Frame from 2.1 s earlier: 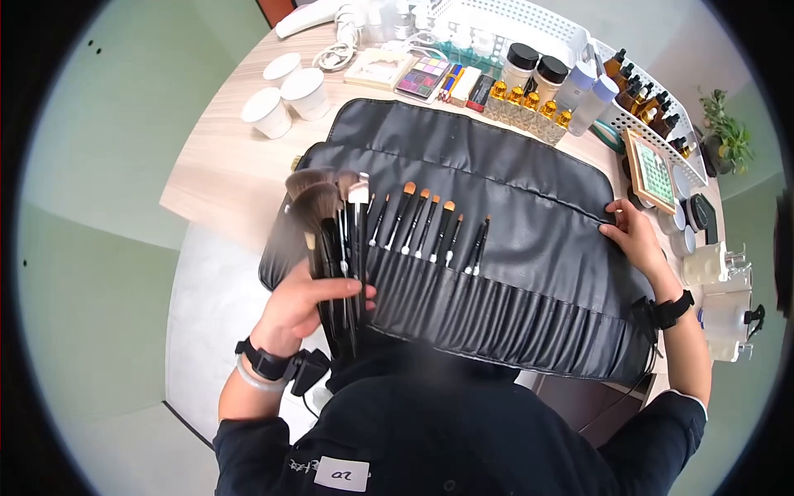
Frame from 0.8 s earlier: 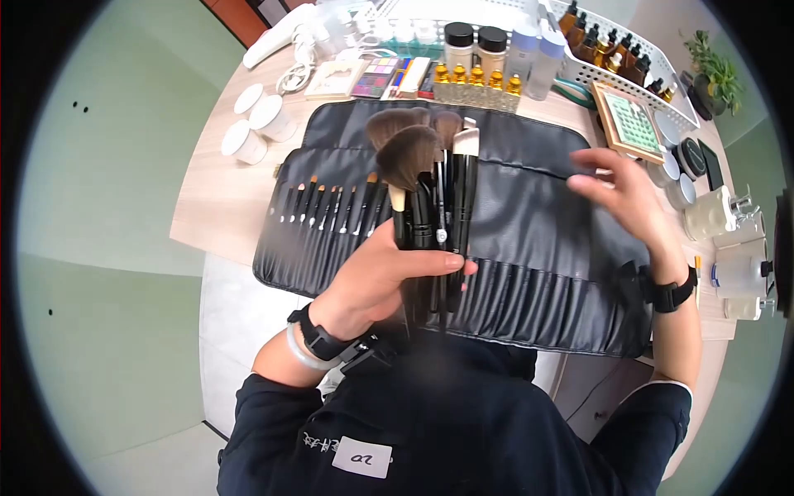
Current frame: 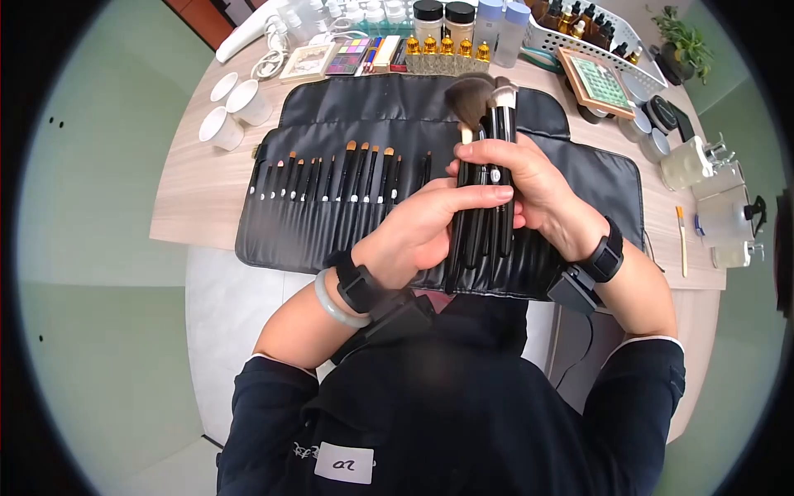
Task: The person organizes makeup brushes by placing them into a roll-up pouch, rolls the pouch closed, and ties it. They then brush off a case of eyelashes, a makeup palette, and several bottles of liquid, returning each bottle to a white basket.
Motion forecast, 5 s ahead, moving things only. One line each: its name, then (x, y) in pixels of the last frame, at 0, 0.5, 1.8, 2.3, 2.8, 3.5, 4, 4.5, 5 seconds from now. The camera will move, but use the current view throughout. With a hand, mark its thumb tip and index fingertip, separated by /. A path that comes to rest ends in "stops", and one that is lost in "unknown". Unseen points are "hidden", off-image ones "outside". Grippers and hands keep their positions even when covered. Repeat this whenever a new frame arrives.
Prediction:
bunch of black makeup brushes with fan brush: (484, 180) (483, 145) (452, 134) (447, 138) (443, 149) (384, 142) (375, 143) (381, 145) (386, 144)
thin black eye brush: hidden hidden hidden hidden (492, 115) (475, 150) (446, 179) (442, 198) hidden
flat-top brush with thick black handle: (504, 155) (503, 132) hidden (482, 139) (493, 156) (446, 148) (435, 149) stops
cream-tipped foundation brush: (464, 174) (457, 145) (417, 142) (394, 138) (397, 150) (343, 171) (339, 178) (332, 176) (330, 171)
round brown blush brush: hidden hidden hidden (430, 110) (430, 127) (352, 124) (345, 128) (346, 126) (354, 124)
left hand: (499, 191)/(511, 194) (461, 187)/(492, 206) (468, 197)/(479, 200) (465, 183)/(473, 188) (459, 191)/(469, 194) (424, 191)/(424, 172) (414, 189)/(414, 167) (416, 186)/(417, 169) (422, 185)/(424, 175)
right hand: (469, 149)/(463, 158) (466, 124)/(454, 98) (455, 125)/(431, 113) (467, 140)/(462, 125) (497, 97)/(499, 100) (475, 123)/(488, 133) (438, 164)/(455, 172) (435, 188)/(450, 191) (454, 145)/(466, 147)

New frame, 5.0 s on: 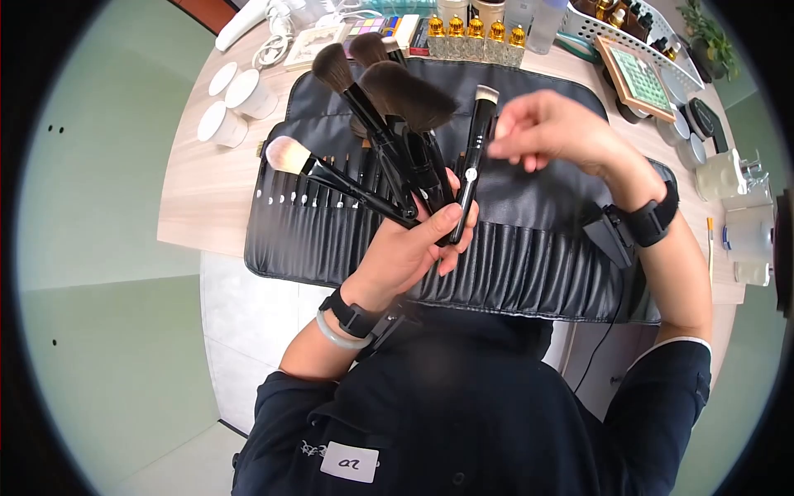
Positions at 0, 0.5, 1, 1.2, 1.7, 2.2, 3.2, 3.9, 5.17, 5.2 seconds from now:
bunch of black makeup brushes with fan brush: (412, 151) (427, 160) (447, 163) (457, 168) (409, 151) (453, 156) (445, 155) (446, 155) (467, 173) (464, 173)
large fluffy powder brush: hidden hidden hidden (413, 62) (563, 85) (528, 161) (545, 177) (553, 178) (578, 158) (578, 158)
small angled black brush: hidden hidden hidden hidden hidden (483, 126) (529, 116) (532, 128) (527, 166) (525, 164)
flat-top brush with thick black handle: (474, 159) (484, 175) (488, 194) (482, 180) (461, 140) (487, 171) (525, 163) (537, 165) (559, 157) (560, 157)
cream-tipped foundation brush: (345, 186) (362, 174) (390, 174) (397, 189) (342, 177) (391, 161) (404, 148) (397, 154) (416, 158) (414, 158)
angled brown contour brush: hidden (393, 169) hidden hidden hidden hidden hidden (410, 140) (445, 156) (441, 155)
round brown blush brush: (372, 126) (407, 124) (433, 132) (418, 130) (375, 128) (426, 123) (504, 122) (501, 126) (505, 150) (501, 149)
left hand: (457, 205)/(458, 188) (466, 216)/(469, 194) (473, 227)/(483, 209) (475, 244)/(483, 207) (467, 212)/(478, 188) (495, 214)/(501, 189) (486, 208)/(489, 190) (494, 209)/(485, 190) (496, 230)/(503, 223) (492, 228)/(498, 220)
right hand: (492, 153)/(505, 154) (458, 82)/(447, 94) (382, 149)/(375, 139) (430, 62)/(416, 44) (581, 95)/(553, 48) (538, 170)/(516, 122) (524, 136)/(511, 127) (533, 139)/(522, 130) (540, 117)/(528, 117) (540, 116)/(531, 118)

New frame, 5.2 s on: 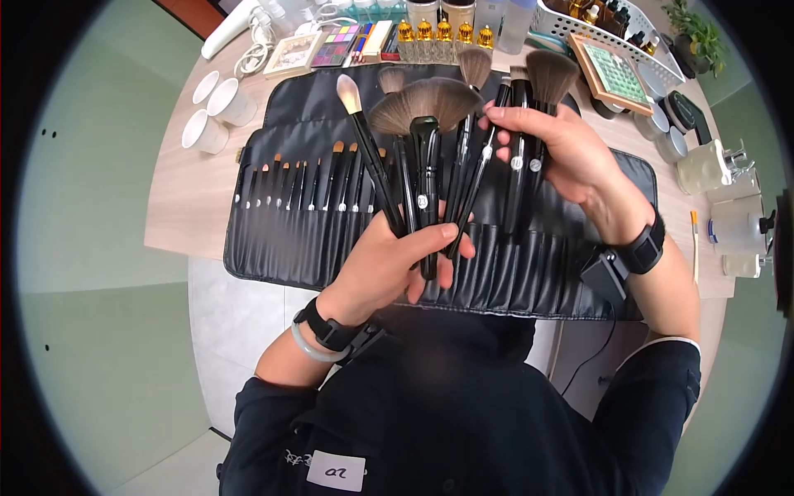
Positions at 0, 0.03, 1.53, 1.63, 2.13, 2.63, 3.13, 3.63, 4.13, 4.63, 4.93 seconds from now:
bunch of black makeup brushes with fan brush: (424, 171) (422, 171) (327, 171) (327, 172) (324, 174) stops
large fluffy powder brush: (538, 151) (539, 151) (425, 81) (428, 81) (421, 76) (433, 69) (445, 61) (457, 54) (457, 70) (456, 61) (510, 112)
small angled black brush: (484, 161) (483, 160) hidden hidden hidden hidden hidden hidden hidden hidden (427, 124)
flat-top brush with thick black handle: (519, 151) (520, 151) hidden hidden hidden hidden hidden hidden hidden hidden (499, 124)
cream-tipped foundation brush: (373, 159) (372, 159) (295, 175) (295, 176) (294, 177) (295, 176) (293, 178) (291, 180) stops
angled brown contour brush: (402, 155) (398, 155) (308, 170) (308, 171) (307, 173) (308, 172) (305, 173) stops
round brown blush brush: (462, 146) (458, 146) (347, 132) (346, 133) (343, 136) (341, 133) (339, 134) (336, 136) (338, 135) (337, 137) (338, 141)
left hand: (453, 226)/(463, 220) (450, 224)/(459, 217) (367, 199)/(377, 189) stops
right hand: (496, 112)/(486, 114) (496, 111)/(489, 114) (397, 96)/(403, 69) (397, 94)/(405, 68) (396, 73)/(400, 55) (381, 55)/(379, 49) (380, 54)/(380, 49) (446, 52)/(434, 43) (433, 65)/(434, 61) (441, 65)/(444, 59) (477, 133)/(477, 120)

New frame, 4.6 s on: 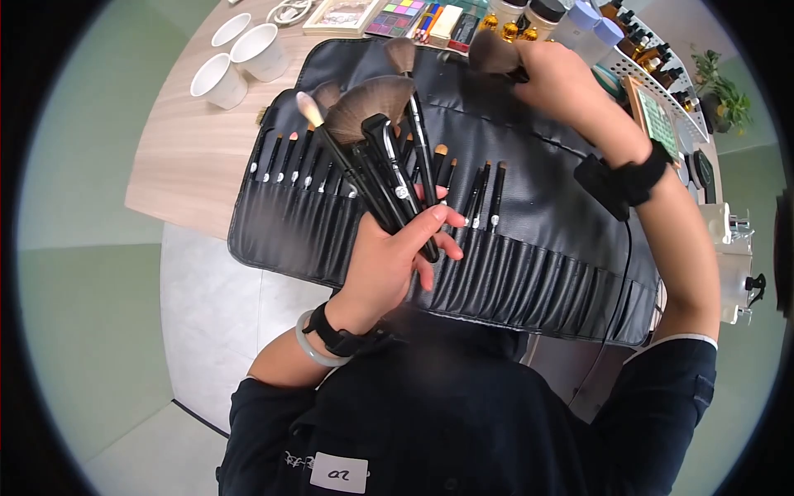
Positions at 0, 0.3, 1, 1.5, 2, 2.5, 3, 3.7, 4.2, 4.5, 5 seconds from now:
bunch of black makeup brushes with fan brush: (387, 165) (389, 165) (392, 167) (388, 164) (389, 165) (391, 164) (391, 166) (391, 170) (551, 283) (570, 281) (563, 270)
large fluffy powder brush: (540, 77) (590, 149) (564, 185) (556, 213) (545, 151) (563, 187) (586, 175) (575, 207) (549, 168) (557, 163) (556, 181)
small angled black brush: hidden (543, 149) (530, 169) (515, 198) (511, 198) (519, 215) (528, 223) stops
flat-top brush with thick black handle: hidden (576, 156) (547, 192) (543, 230) (543, 169) (551, 201) (561, 185) (530, 221) (518, 210) (524, 204) (529, 218)
cream-tipped foundation brush: (342, 161) (344, 164) (348, 163) (344, 161) (344, 164) (346, 160) (346, 166) (344, 173) (535, 279) (562, 282) (554, 267)
left hand: (439, 206)/(442, 192) (440, 207)/(442, 194) (445, 207)/(444, 193) (440, 205)/(442, 192) (442, 206)/(444, 193) (442, 206)/(444, 193) (443, 206)/(441, 191) (448, 212)/(445, 196) (524, 340)/(529, 328) (551, 336)/(553, 329) (546, 326)/(548, 320)
right hand: (525, 76)/(528, 70) (556, 160)/(555, 145) (524, 169)/(522, 171) (520, 206)/(519, 204) (509, 146)/(514, 132) (515, 175)/(520, 170) (541, 142)/(545, 160) (522, 186)/(538, 198) (520, 190)/(521, 186) (521, 170)/(532, 177) (543, 223)/(529, 196)

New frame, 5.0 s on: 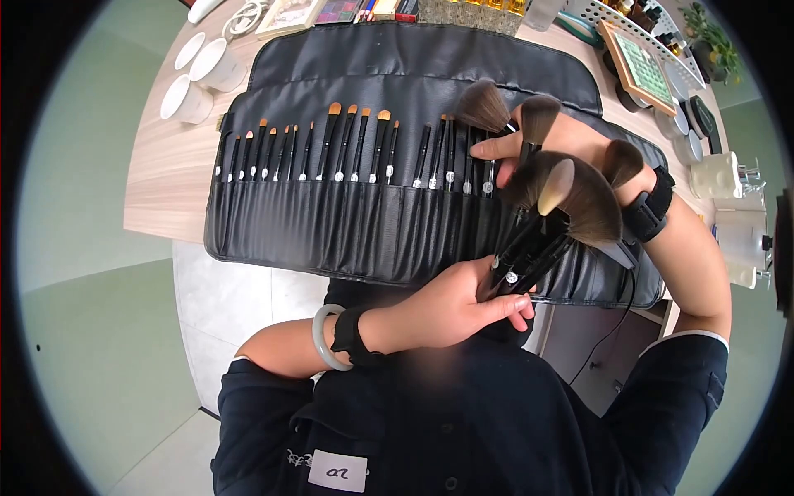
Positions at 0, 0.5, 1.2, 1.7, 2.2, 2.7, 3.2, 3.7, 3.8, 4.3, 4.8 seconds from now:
bunch of black makeup brushes with fan brush: (541, 236) (487, 195) (492, 172) (509, 164) (527, 150) (503, 139) (499, 140) (490, 145) (474, 138) (465, 133) (464, 133)
large fluffy powder brush: (516, 134) (611, 139) (619, 161) (613, 161) (619, 171) (670, 128) (608, 147) (662, 98) (672, 82) (592, 108) (564, 141)
flat-top brush with thick black handle: (489, 180) hidden hidden hidden hidden hidden hidden hidden (495, 152) stops
cream-tipped foundation brush: (530, 233) (433, 177) (438, 164) (475, 151) (536, 176) (517, 158) (517, 151) (577, 62) (600, 48) (533, 126) (511, 175)
angled brown contour brush: hidden (452, 162) (470, 148) (473, 118) (510, 111) (488, 108) (494, 107) (484, 119) (453, 128) (445, 117) (442, 113)
round brown blush brush: hidden (536, 175) (542, 150) (534, 157) hidden hidden hidden hidden hidden hidden hidden
left hand: (525, 302)/(529, 295) (512, 270)/(523, 252) (525, 248)/(533, 219) (529, 231)/(527, 206) (511, 223)/(496, 193) (499, 209)/(491, 202) (506, 209)/(495, 203) (498, 202)/(495, 198) (486, 197)/(485, 195) (477, 188)/(477, 183) (475, 188)/(477, 183)
right hand: (506, 184)/(488, 156) (564, 115)/(555, 128) (619, 104)/(576, 99) (609, 101)/(579, 99) (561, 167)/(553, 144) (636, 74)/(610, 63) (552, 129)/(549, 127) (640, 21)/(629, 26) (647, 16)/(642, 26) (545, 71)/(545, 77) (515, 135)/(517, 135)

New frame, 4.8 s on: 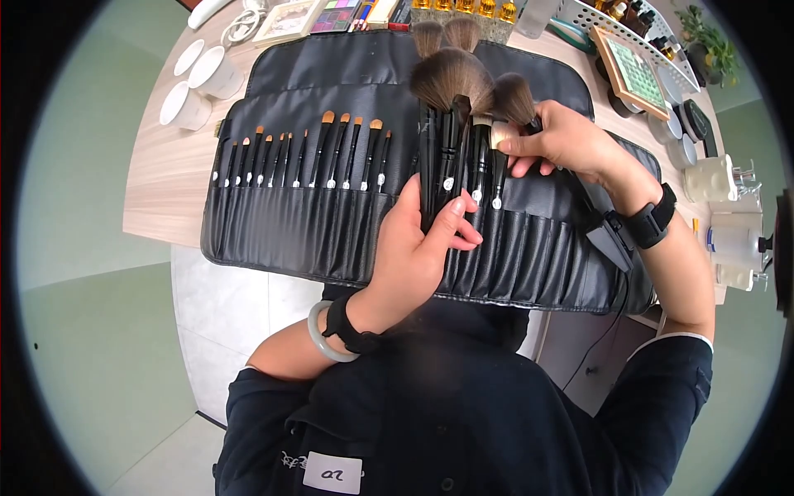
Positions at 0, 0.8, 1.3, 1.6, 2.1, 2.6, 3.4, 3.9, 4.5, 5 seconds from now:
bunch of black makeup brushes with fan brush: (449, 143) (490, 159) (485, 159) (457, 147) (458, 147) (437, 144) (418, 138) (422, 136) (454, 147) (457, 148)
large fluffy powder brush: (552, 149) (581, 113) (635, 94) (654, 98) (561, 152) (586, 109) (624, 122) (585, 164) (549, 133) (590, 128)
angled brown contour brush: (427, 124) (485, 139) (531, 94) (589, 105) (516, 188) stops
round brown blush brush: hidden hidden hidden (467, 93) (463, 97) (472, 123) (566, 124) (542, 198) (546, 190) (546, 190)
left hand: (460, 198)/(463, 192) (470, 220)/(462, 169) (469, 218)/(459, 173) (461, 209)/(458, 174) (461, 205)/(455, 189) (441, 202)/(450, 184) (436, 194)/(446, 169) (441, 193)/(448, 169) (466, 211)/(469, 185) (469, 211)/(472, 194)
right hand: (502, 144)/(505, 143) (506, 74)/(519, 68) (596, 26)/(584, 26) (616, 60)/(615, 60) (514, 163)/(511, 140) (532, 74)/(528, 72) (583, 83)/(587, 87) (544, 170)/(543, 159) (487, 107)/(488, 105) (558, 65)/(545, 88)

